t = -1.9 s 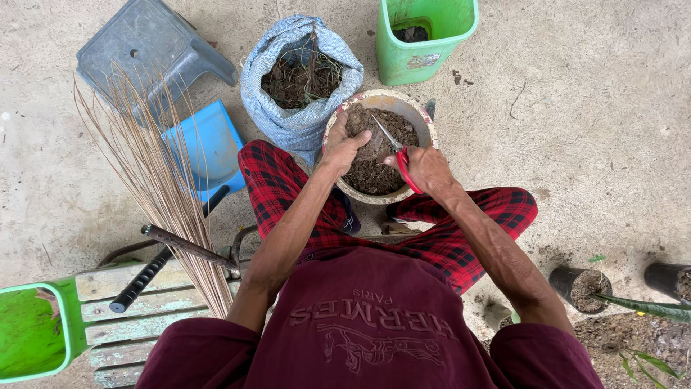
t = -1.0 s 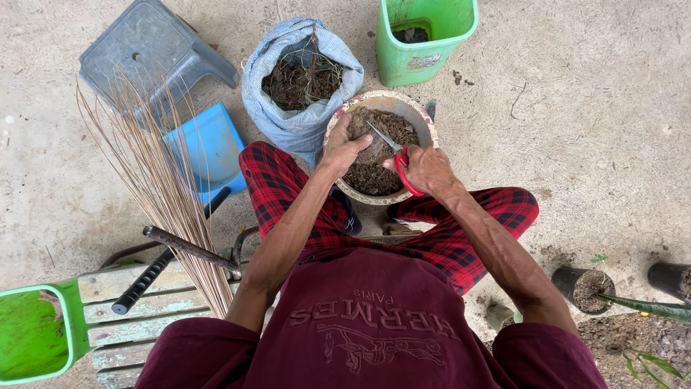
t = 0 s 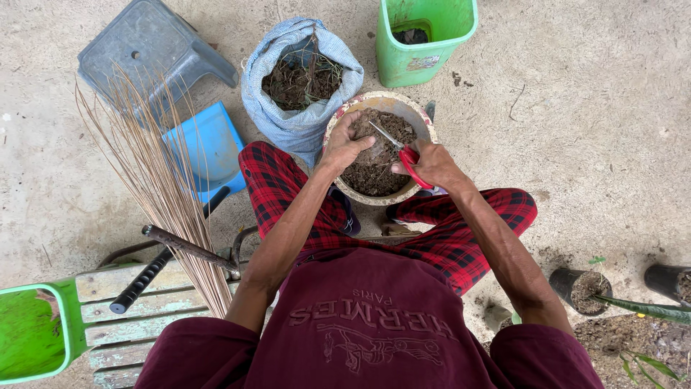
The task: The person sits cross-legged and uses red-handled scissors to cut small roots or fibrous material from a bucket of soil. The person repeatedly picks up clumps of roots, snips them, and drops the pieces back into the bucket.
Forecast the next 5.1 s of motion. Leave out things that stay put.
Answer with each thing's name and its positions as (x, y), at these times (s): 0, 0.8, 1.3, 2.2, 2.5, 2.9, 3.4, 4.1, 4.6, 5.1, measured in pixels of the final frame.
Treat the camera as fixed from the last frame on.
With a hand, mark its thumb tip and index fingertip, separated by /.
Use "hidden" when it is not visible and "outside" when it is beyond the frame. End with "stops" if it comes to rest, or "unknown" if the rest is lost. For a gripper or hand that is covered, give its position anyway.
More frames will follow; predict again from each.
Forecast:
right hand: (393, 171)/(413, 158) (392, 160)/(407, 157) (393, 174)/(408, 178) (406, 150)/(394, 173) (392, 167)/(410, 169) (398, 161)/(423, 149) (398, 157)/(400, 173) (392, 164)/(412, 164) (389, 172)/(411, 174) (398, 161)/(416, 158)

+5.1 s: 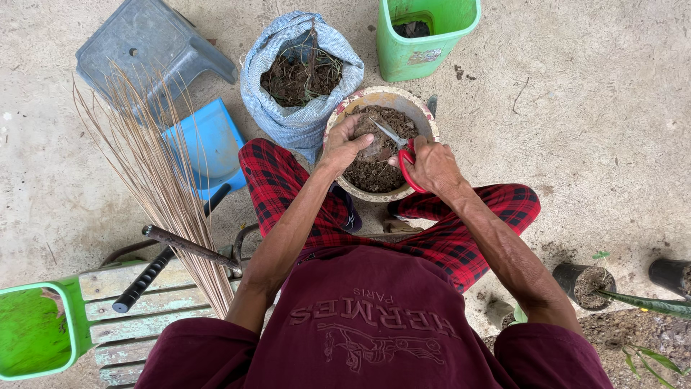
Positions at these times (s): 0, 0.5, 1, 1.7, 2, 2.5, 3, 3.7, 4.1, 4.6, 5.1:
right hand: (399, 156)/(418, 154) (403, 146)/(397, 171) (388, 172)/(417, 164) (398, 158)/(404, 179) (394, 164)/(406, 171) (395, 157)/(419, 153) (400, 146)/(397, 172) (387, 166)/(421, 154) (391, 165)/(410, 173) (392, 164)/(409, 174) (397, 167)/(423, 159)

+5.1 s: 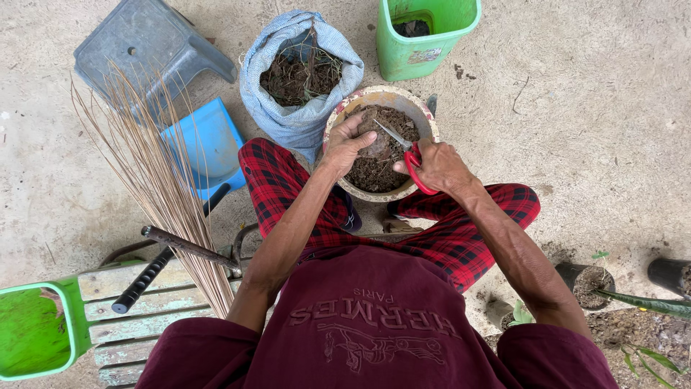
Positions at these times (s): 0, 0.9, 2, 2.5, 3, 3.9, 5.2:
right hand: (396, 167)/(423, 159) (393, 167)/(413, 166) (387, 172)/(415, 165) (389, 165)/(417, 164) (388, 167)/(406, 175) stops

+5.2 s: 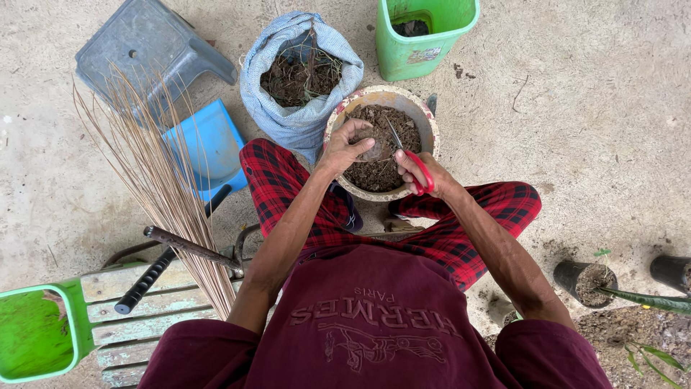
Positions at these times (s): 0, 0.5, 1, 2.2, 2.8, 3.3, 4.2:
brown fibrous clump of soil and roots: (375, 143) (370, 136) (370, 133) (367, 130) (367, 129) (371, 127) (371, 137)
left hand: (374, 142)/(371, 127) (372, 133)/(370, 118) (369, 134)/(367, 122) (371, 124)/(368, 110) (373, 127)/(365, 111) (372, 130)/(368, 114) (373, 134)/(365, 121)
right hand: (401, 154)/(407, 177) (389, 173)/(419, 166) (392, 164)/(410, 180) (389, 165)/(422, 158) (392, 157)/(419, 154) (400, 155)/(408, 169) (394, 159)/(421, 159)

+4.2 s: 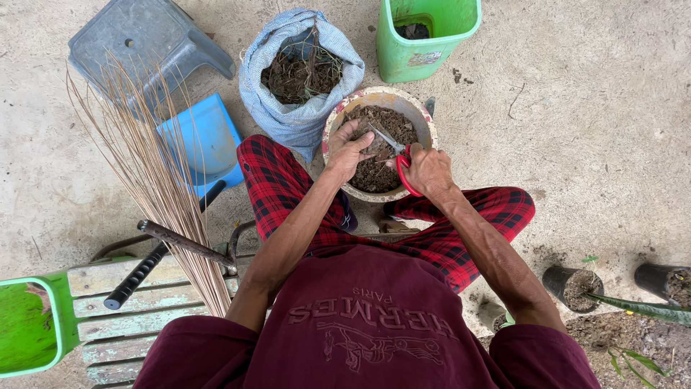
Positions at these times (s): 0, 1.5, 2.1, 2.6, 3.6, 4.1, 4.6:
right hand: (391, 161)/(417, 161) (393, 163)/(403, 172) (383, 166)/(420, 150) (395, 156)/(405, 174) (395, 154)/(405, 172) (382, 172)/(419, 154) (388, 166)/(410, 170)

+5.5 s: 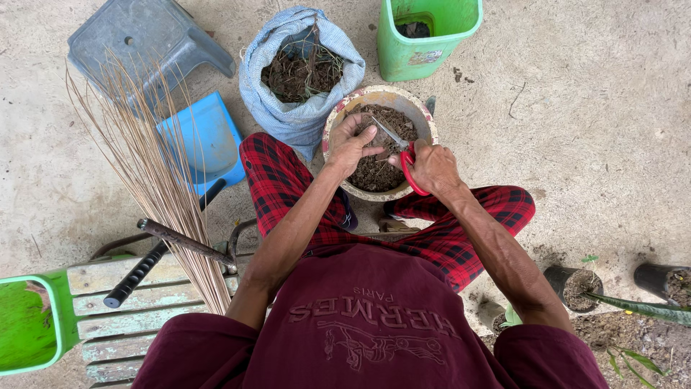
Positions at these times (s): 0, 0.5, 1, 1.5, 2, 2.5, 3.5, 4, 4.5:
right hand: (393, 159)/(419, 162) (398, 156)/(408, 173) (382, 172)/(420, 151) (392, 157)/(414, 164) (383, 171)/(419, 151) (393, 158)/(420, 159) (394, 162)/(425, 158) (391, 160)/(400, 182) (386, 174)/(422, 158)

